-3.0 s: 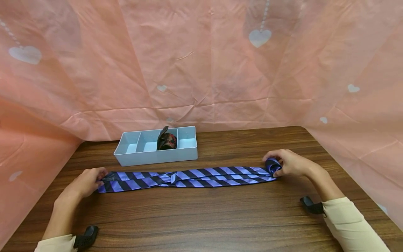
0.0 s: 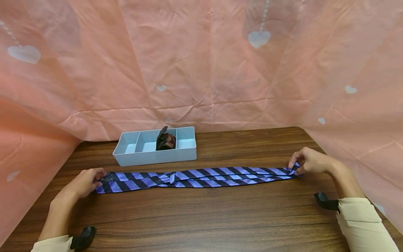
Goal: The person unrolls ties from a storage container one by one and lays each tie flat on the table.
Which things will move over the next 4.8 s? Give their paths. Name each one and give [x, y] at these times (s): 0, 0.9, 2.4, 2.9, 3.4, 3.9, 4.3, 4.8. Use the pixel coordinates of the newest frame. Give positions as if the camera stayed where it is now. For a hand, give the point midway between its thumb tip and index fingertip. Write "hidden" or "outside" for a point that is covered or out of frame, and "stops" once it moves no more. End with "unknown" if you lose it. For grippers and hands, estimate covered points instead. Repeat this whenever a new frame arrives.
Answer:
left hand: [106, 180] [108, 179] [143, 175] [145, 175] [148, 176] stops
right hand: [296, 172] [283, 161] [249, 155] [242, 156] [233, 157] [224, 156] [218, 157] [212, 154]

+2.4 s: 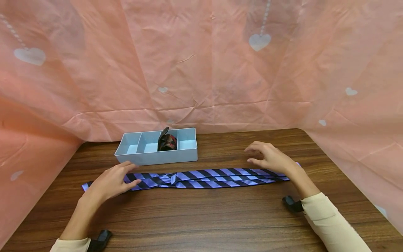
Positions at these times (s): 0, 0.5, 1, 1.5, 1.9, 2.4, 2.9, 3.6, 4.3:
left hand: [144, 175] [147, 175] [150, 176] [151, 177] stops
right hand: [250, 156] [243, 157] [233, 158] [225, 157] [219, 158] [213, 155] [206, 150] [198, 146] [188, 141]

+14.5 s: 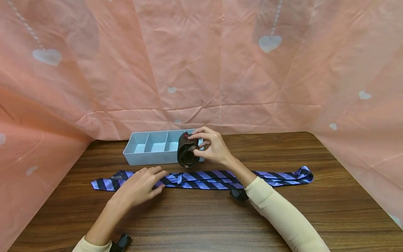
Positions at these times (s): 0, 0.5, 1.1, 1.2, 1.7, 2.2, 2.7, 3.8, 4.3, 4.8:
dark brown floral tie: [188, 150] [189, 156] [192, 161] [194, 162] [198, 169] [202, 176] [205, 184] [204, 193] [202, 196] [201, 197]
right hand: [195, 145] [196, 150] [199, 155] [201, 157] [205, 163] [207, 169] [210, 177] [208, 186] [206, 189] [204, 190]

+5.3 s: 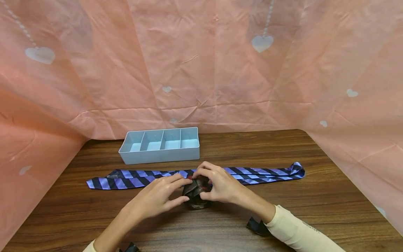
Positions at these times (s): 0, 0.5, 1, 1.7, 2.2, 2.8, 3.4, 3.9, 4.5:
dark brown floral tie: [196, 193] [195, 194] [190, 195] [186, 196] [185, 196] [186, 195] [190, 193] [193, 192] [197, 193]
left hand: [194, 191] [192, 191] [186, 192] [179, 196] [178, 195] [174, 196] [173, 197] stops
right hand: [200, 186] [199, 186] [192, 189] [189, 194] [187, 194] [189, 192] [194, 185] [199, 183] [205, 182]

